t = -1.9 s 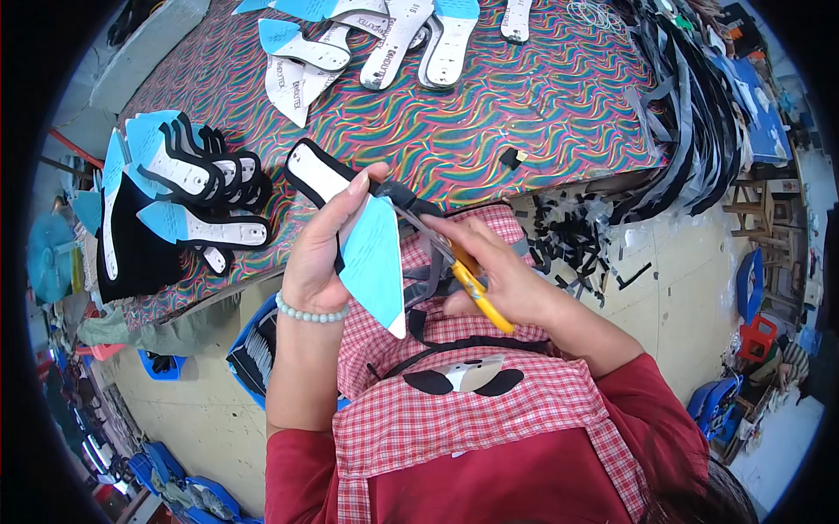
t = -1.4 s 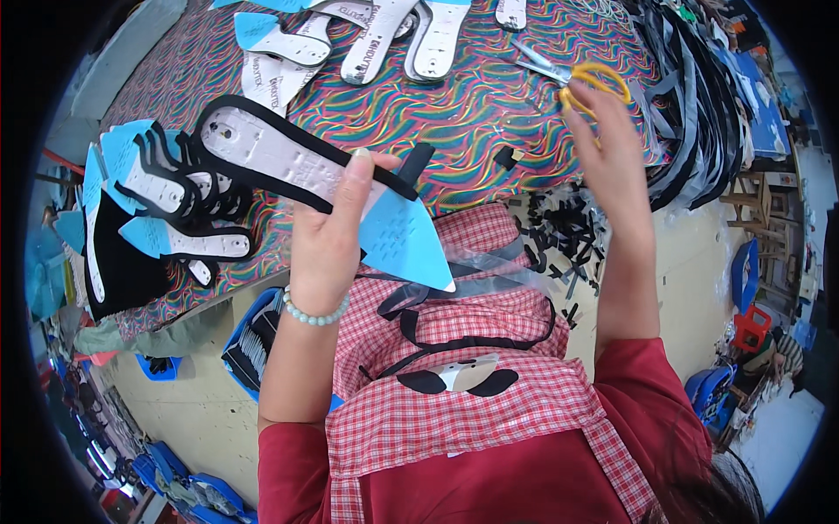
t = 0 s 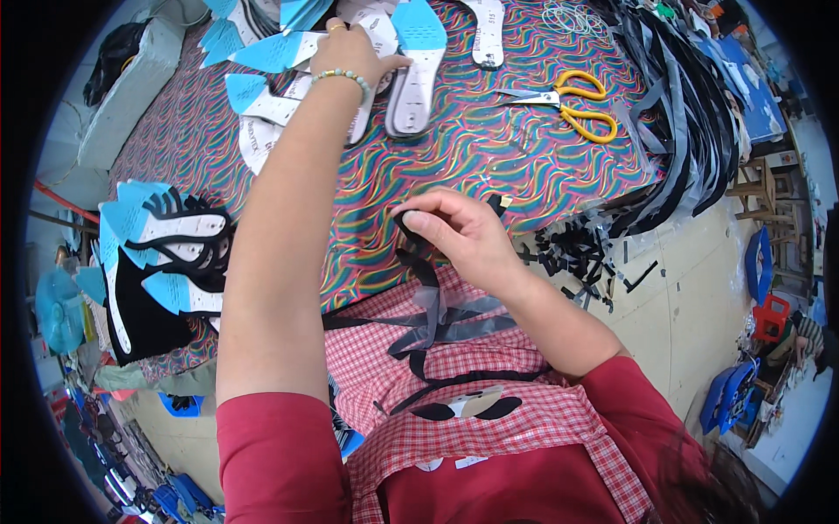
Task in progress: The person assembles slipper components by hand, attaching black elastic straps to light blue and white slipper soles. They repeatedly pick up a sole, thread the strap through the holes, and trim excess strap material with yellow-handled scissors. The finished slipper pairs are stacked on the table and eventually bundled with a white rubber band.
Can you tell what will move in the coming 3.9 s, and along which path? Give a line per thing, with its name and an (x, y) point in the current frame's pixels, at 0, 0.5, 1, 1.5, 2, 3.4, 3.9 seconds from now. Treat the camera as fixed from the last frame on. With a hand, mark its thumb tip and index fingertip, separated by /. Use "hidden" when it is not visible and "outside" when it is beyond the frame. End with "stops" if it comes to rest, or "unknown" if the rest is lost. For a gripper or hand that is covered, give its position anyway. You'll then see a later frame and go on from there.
blue and white slipper sole: (372, 59) (371, 297) (338, 352) (292, 342) (122, 402) hidden (129, 497)
black strap: (422, 269) (431, 299) (391, 338) (345, 314) (334, 345) (190, 471) (224, 423)
left hand: (403, 54)/(355, 32) (360, 246)/(353, 208) (347, 327)/(340, 297) (256, 327)/(295, 243) (63, 367)/(58, 333) unknown
right hand: (409, 220)/(399, 213) (409, 249)/(399, 240) (381, 306)/(386, 289) (384, 309)/(375, 281) (527, 310)/(511, 297) (243, 462)/(199, 441) (392, 296)/(377, 307)

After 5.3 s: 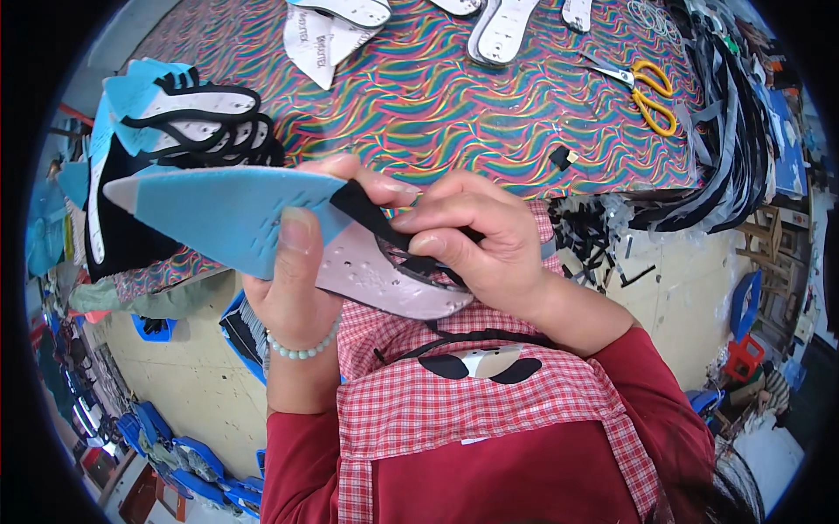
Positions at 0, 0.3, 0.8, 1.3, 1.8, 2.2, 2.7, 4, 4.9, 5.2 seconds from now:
yellow-handled scissors: (638, 89) (638, 89) (638, 89) (638, 89) (638, 89) (638, 89) (638, 89) (638, 89) (580, 262) (502, 276)
blue and white slipper sole: (308, 236) (324, 195) (418, 142) (425, 156) (308, 212) (406, 169) (439, 256) (360, 272) (404, 190) (397, 231)
black strap: (387, 229) (408, 218) (476, 277) (476, 251) (444, 211) (503, 166) (517, 209) (447, 235) (506, 204) (490, 199)
left hand: (282, 223)/(343, 149) (316, 171)/(357, 117) (429, 146)/(419, 117) (419, 149)/(470, 147) (258, 150)/(301, 151) (435, 251)/(427, 228) (465, 265)/(460, 233) (418, 234)/(417, 190) (397, 139)/(427, 130) (400, 169)/(430, 149)
right hand: (408, 247)/(401, 228) (415, 245)/(403, 229) (441, 193)/(458, 179) (462, 136)/(465, 126) (445, 250)/(449, 184) (490, 198)/(492, 155) (557, 221)/(525, 158) (447, 257)/(441, 230) (546, 280)/(561, 195) (473, 310)/(479, 211)

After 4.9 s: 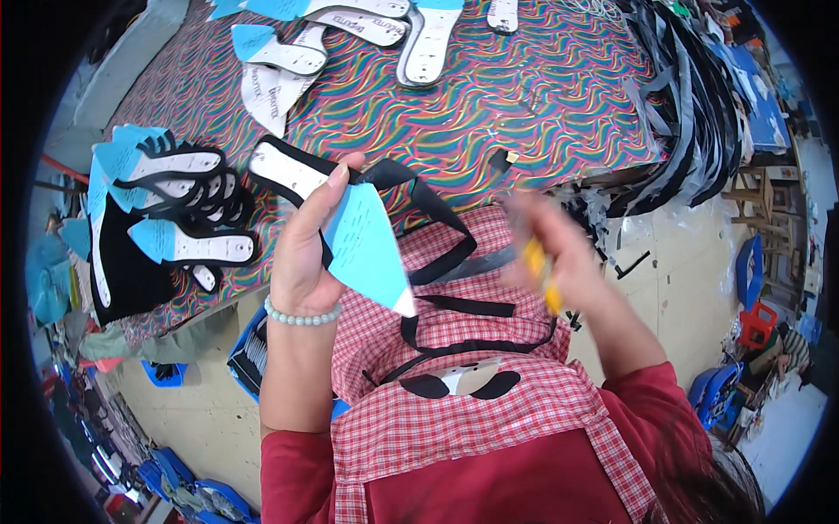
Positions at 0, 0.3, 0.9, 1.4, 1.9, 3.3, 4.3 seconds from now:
yellow-handled scissors: (535, 259) (453, 283) (581, 73) stops
blue and white slipper sole: (338, 220) (337, 255) (334, 178) (303, 423) hidden (208, 99) hidden
blue and white slipper sole: (278, 51) (278, 51) (278, 51) (278, 51) (278, 51) (278, 51) outside
black strap: (443, 216) (427, 215) (417, 223) (393, 241) (412, 293) (488, 212) (428, 220)
white printed slipper sole: (273, 94) (273, 94) (273, 94) (273, 94) (273, 94) (273, 94) (248, 51)
left hand: (334, 176)/(362, 162) (338, 202)/(367, 179) (386, 173)/(393, 138) (392, 487)/(418, 276) (270, 121)/(263, 78) (341, 163)/(345, 144) outside
right hand: (501, 282)/(505, 197) (433, 320)/(422, 227) (425, 207)/(435, 204) (371, 293)/(364, 277) (389, 217)/(390, 207) (492, 199)/(489, 181) (449, 184)/(438, 157)

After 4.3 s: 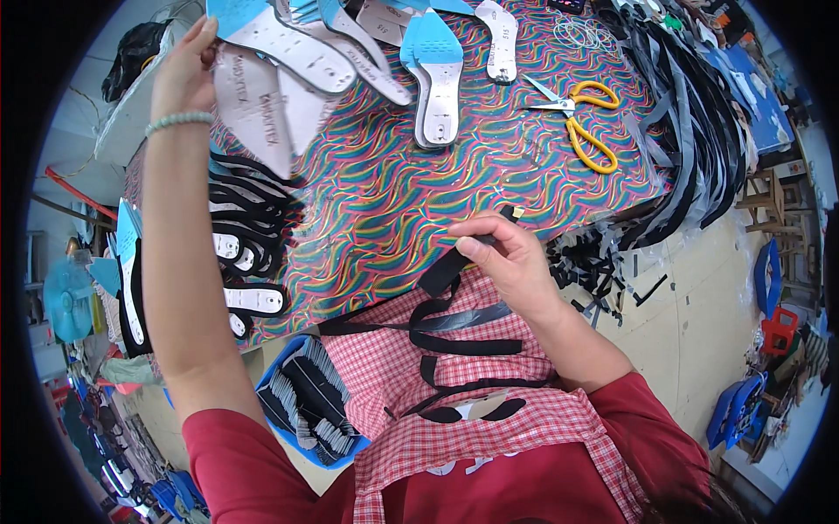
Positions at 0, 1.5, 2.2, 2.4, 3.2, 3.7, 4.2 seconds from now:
blue and white slipper sole: (279, 42) outside (346, 133) (334, 125) (249, 133) (222, 302) (272, 311)
black strap: (433, 299) (466, 201) (499, 251) (472, 254) (444, 247) (425, 222) (354, 376)
white printed slipper sole: (273, 107) outside (359, 119) (343, 112) (325, 106) (268, 124) hidden
stack of blue and white slipper soles: (437, 81) (481, 66) (494, 88) stops
left hand: (215, 29)/(217, 25) outside (313, 133)/(322, 116) (304, 134)/(310, 118) (237, 141)/(243, 123) (200, 339)/(185, 319) (259, 309)/(256, 275)
right hand: (462, 244)/(451, 217) (521, 53)/(502, 45) (375, 117)/(377, 95) (347, 79)/(358, 80) (411, 94)/(392, 90) (365, 16)/(345, 16) (395, 280)/(375, 270)

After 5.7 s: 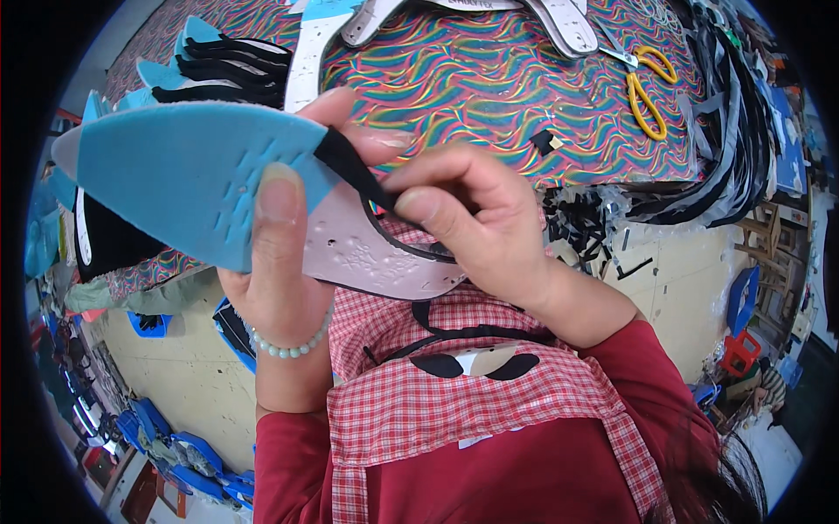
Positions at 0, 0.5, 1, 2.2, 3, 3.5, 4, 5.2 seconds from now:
yellow-handled scissors: (638, 76) (638, 76) (638, 76) (638, 76) (638, 76) (638, 76) (638, 76) (497, 262)
blue and white slipper sole: (282, 210) (359, 147) (423, 124) (408, 196) (343, 229) (340, 241) (306, 222) (355, 207)
black strap: (374, 186) (465, 280) (453, 271) (422, 182) (377, 205) (403, 217) (422, 240) (416, 148)
left hand: (257, 185)/(325, 95) (360, 100)/(389, 76) (422, 150)/(430, 121) (378, 226)/(376, 168) (307, 181)/(369, 152) (350, 211)/(395, 174) (371, 236)/(371, 208) (353, 139)/(396, 121)
right hand: (400, 210)/(385, 185) (414, 226)/(418, 210) (451, 123)/(446, 120) (458, 216)/(449, 169) (406, 224)/(409, 201) (432, 217)/(425, 208) (478, 222)/(454, 199) (468, 310)/(473, 192)

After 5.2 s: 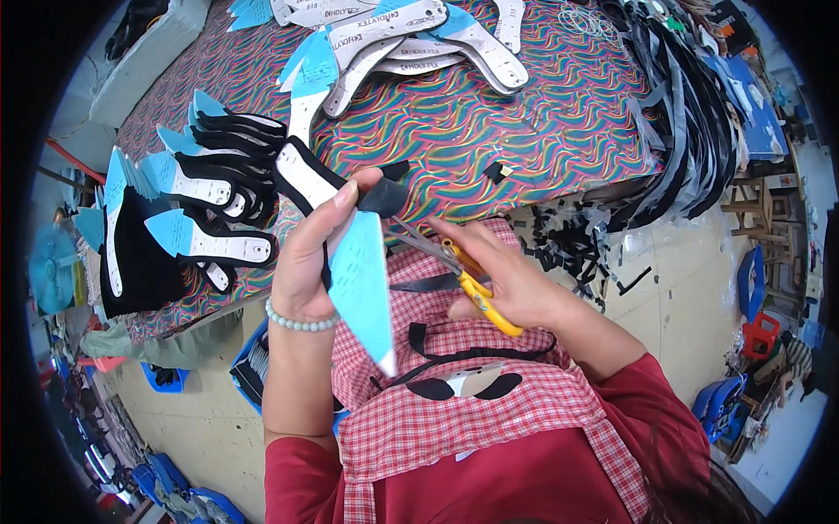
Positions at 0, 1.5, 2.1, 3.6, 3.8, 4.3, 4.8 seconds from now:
yellow-handled scissors: (465, 278) (592, 124) stops
blue and white slipper sole: (343, 242) (309, 350) hidden hidden hidden hidden hidden
black strap with clear backing: hidden hidden hidden (303, 356) (289, 357) (303, 348) (300, 336)
left hand: (337, 191)/(368, 175) (306, 348)/(322, 286) (362, 326)/(375, 323) (301, 365)/(307, 344) (288, 358)/(295, 339) (298, 357)/(305, 334) (305, 360)/(287, 336)
right hand: (447, 322)/(437, 223) (403, 276)/(386, 234) (562, 268)/(558, 254) (312, 357)/(308, 350) (307, 357)/(295, 348) (309, 347)/(304, 340) (304, 357)/(305, 341)

